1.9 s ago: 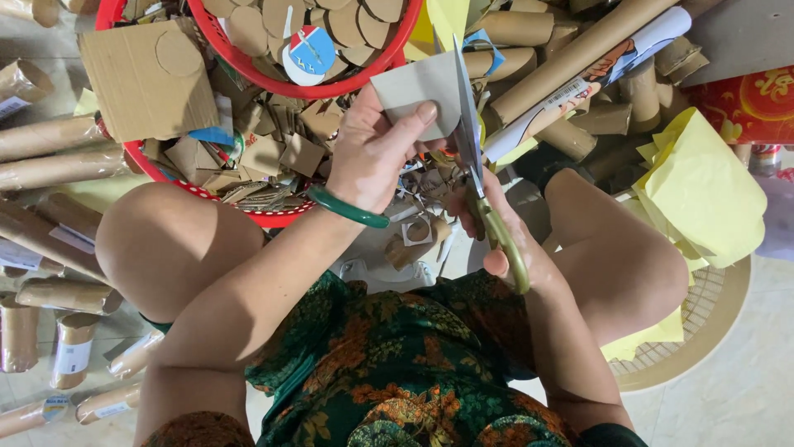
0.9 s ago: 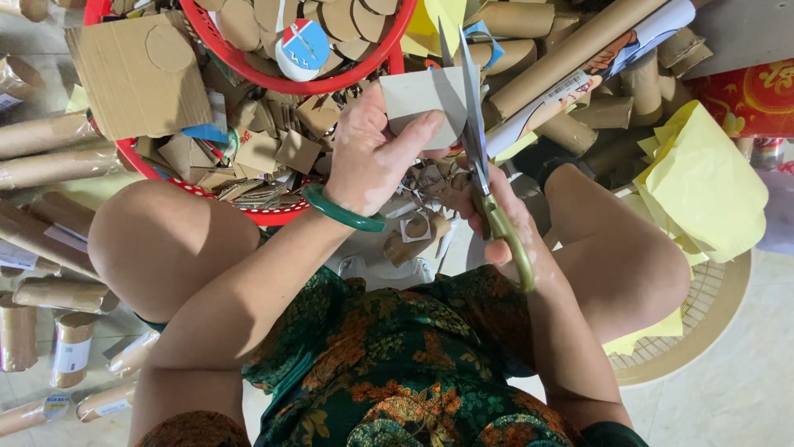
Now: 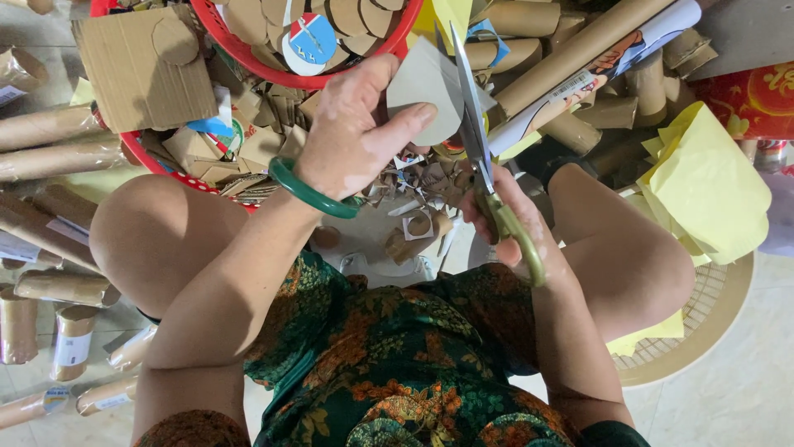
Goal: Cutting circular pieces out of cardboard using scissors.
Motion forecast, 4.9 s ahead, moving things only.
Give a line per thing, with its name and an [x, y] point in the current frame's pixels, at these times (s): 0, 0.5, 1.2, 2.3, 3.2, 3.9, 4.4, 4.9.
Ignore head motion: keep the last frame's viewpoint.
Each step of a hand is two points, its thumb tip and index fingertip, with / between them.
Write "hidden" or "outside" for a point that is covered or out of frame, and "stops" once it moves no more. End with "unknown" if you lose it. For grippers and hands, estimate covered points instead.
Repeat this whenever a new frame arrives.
large scissors with gold handles: [485, 181] [489, 180] [490, 177] [496, 175] [512, 169] [543, 137] [468, 163] [482, 165]
grey-white cardboard piece: [428, 96] [431, 100] [441, 106] [451, 120] [471, 104] hidden hidden [380, 17]
left hand: [428, 110]/[428, 82] [428, 109]/[424, 94] [442, 116]/[448, 97] [440, 115]/[441, 97] [465, 79]/[467, 73] [332, 37]/[331, 30] [325, 142]/[327, 127] [377, 116]/[377, 106]
right hand: [519, 257]/[466, 168] [524, 255]/[464, 176] [528, 245]/[467, 170] [535, 248]/[474, 162] [534, 229]/[489, 169] [599, 189]/[517, 129] [497, 212]/[451, 154] [504, 228]/[469, 144]

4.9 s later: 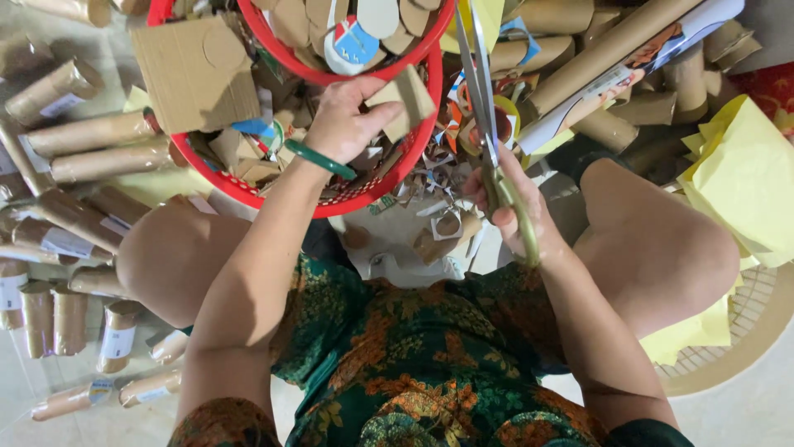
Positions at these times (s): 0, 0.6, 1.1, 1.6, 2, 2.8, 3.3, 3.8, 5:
large scissors with gold handles: [491, 155] [519, 160] [524, 163] [534, 169] [534, 173] [527, 168] [524, 163] [517, 164] [516, 167]
brown cardboard piece: [403, 103] [477, 56] [490, 72] [497, 89] [495, 87] [485, 78] [479, 76] [471, 93] [473, 95]
left hand: [392, 112]/[393, 103] [470, 83]/[465, 50] [480, 93]/[478, 65] [488, 111]/[489, 81] [474, 96]/[485, 45] [469, 88]/[469, 57] [463, 79]/[458, 42] [464, 89]/[472, 56] [475, 105]/[484, 83]
right hand: [510, 215]/[480, 136] [538, 250]/[507, 126] [532, 226]/[499, 146] [559, 234]/[507, 149] [562, 251]/[516, 149] [552, 241]/[507, 155] [551, 233]/[499, 163] [556, 244]/[499, 145] [546, 236]/[493, 152]

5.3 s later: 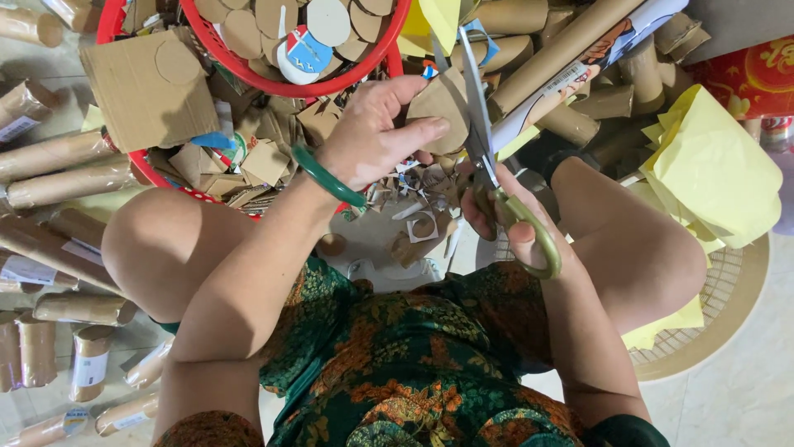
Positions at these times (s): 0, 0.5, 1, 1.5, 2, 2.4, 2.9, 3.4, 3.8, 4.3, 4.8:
large scissors with gold handles: [488, 171] [486, 170] [489, 175] [499, 165] [510, 148] [534, 128] [477, 156] [483, 158] [475, 163] [474, 162] [482, 164]
brown cardboard piece: [438, 113] [437, 101] [432, 127] [451, 111] [449, 85] [420, 69] [381, 47] [337, 23] stops
brown cardboard piece: hidden hidden hidden hidden hidden hidden hidden hidden [404, 76] [432, 82] [436, 82]
left hand: [444, 123]/[453, 99] [445, 110]/[454, 99] [442, 130]/[455, 117] [454, 122]/[458, 111] [433, 84]/[438, 75] [315, 44]/[313, 40] [337, 140]/[342, 129] [374, 154]/[371, 139] [400, 91]/[400, 62] [429, 97]/[417, 65] [427, 97]/[423, 65]
right hand: [531, 237]/[463, 164] [521, 237]/[465, 160] [534, 244]/[468, 177] [534, 222]/[475, 167] [526, 189]/[489, 157] [582, 170]/[509, 124] [495, 191]/[458, 150] [506, 210]/[464, 149] [494, 215]/[464, 146] [481, 228]/[468, 140] [488, 219]/[462, 152]

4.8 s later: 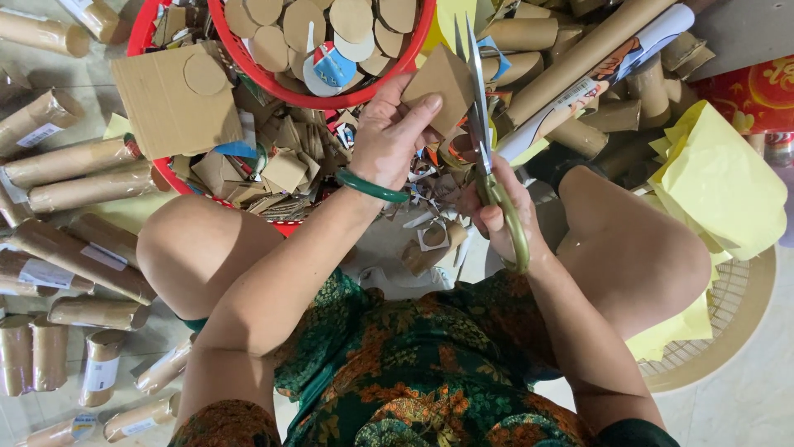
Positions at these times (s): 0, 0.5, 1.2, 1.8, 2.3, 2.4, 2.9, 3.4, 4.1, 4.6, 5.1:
large scissors with gold handles: [484, 164] [512, 154] [484, 161] [487, 164] [496, 157] [497, 157] [487, 160] [482, 160] [485, 157] [482, 161] [495, 162]
left hand: [432, 101]/[428, 72] [442, 91]/[442, 67] [429, 100]/[433, 65] [432, 98]/[421, 63] [454, 99]/[451, 63] [452, 95]/[454, 51] [433, 75]/[428, 51] [432, 82]/[430, 54] [435, 85]/[432, 53] [445, 103]/[440, 68] [456, 97]/[459, 72]
right hand: [489, 215]/[465, 154] [503, 197]/[496, 155] [492, 240]/[485, 143] [486, 210]/[474, 160] [510, 199]/[480, 159] [506, 202]/[482, 158] [508, 225]/[485, 143] [494, 233]/[484, 133] [492, 209]/[467, 156] [509, 220]/[465, 145] [515, 214]/[477, 158]

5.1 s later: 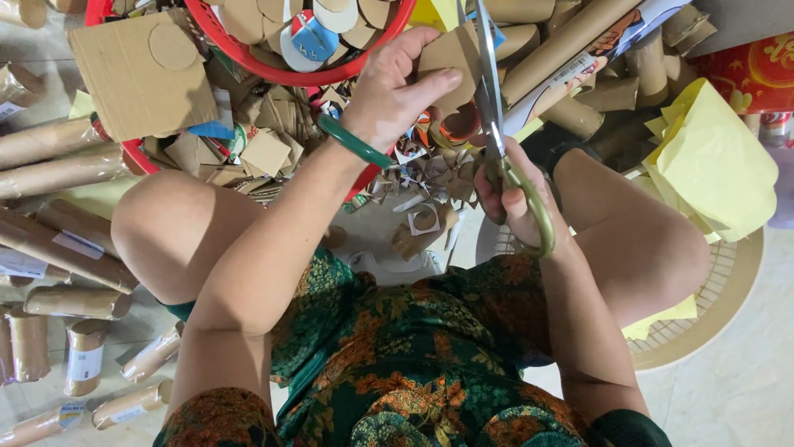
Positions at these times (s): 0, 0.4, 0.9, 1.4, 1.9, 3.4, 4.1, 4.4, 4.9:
large scissors with gold handles: [495, 142] [492, 141] [494, 141] [509, 132] [540, 117] [475, 133] [489, 133] [479, 134] [480, 137]
brown cardboard piece: [449, 70] [453, 81] [447, 71] [471, 68] [465, 35] hidden hidden hidden hidden
brown cardboard piece with black back: hidden hidden hidden hidden hidden [369, 104] [439, 49] [425, 55] [433, 57]
left hand: [454, 72]/[456, 44] [460, 88]/[461, 52] [451, 76]/[447, 61] [470, 75]/[470, 52] [443, 13]/[447, 6] [346, 101]/[352, 76] [423, 92]/[420, 36] [430, 70]/[405, 15] [435, 74]/[418, 39]
right hand: [517, 196]/[475, 138] [529, 204]/[471, 132] [520, 201]/[476, 137] [539, 184]/[488, 136] [565, 152]/[516, 121] [486, 198]/[462, 132] [526, 200]/[468, 125] [504, 208]/[471, 122] [488, 215]/[477, 116]

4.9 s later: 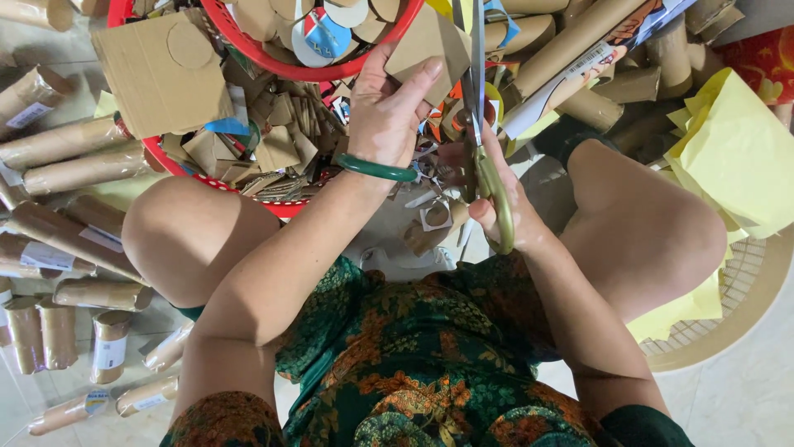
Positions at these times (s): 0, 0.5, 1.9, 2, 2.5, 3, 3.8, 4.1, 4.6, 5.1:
large scissors with gold handles: [476, 134] [490, 132] [495, 135] [497, 135] [501, 136] [493, 138] [486, 140] [484, 143] [489, 146] [488, 154]
brown cardboard piece with black back: [429, 53] [438, 52] [442, 57] [446, 65] [437, 56] [436, 68] [432, 68] [435, 82] [432, 81] [431, 101]
left hand: [431, 71]/[415, 36] [438, 66]/[421, 28] [437, 69]/[423, 19] [441, 75]/[431, 28] [429, 57]/[425, 19] [428, 64]/[431, 27] [441, 76]/[449, 50] [446, 91]/[450, 70] [438, 91]/[447, 71] [438, 100]/[448, 89]
right hand: [482, 214]/[477, 112] [495, 200]/[474, 130] [516, 209]/[484, 118] [526, 206]/[482, 118] [530, 205]/[483, 121] [524, 205]/[473, 129] [517, 204]/[467, 141] [523, 219]/[476, 130] [530, 210]/[471, 149] [534, 220]/[467, 152]

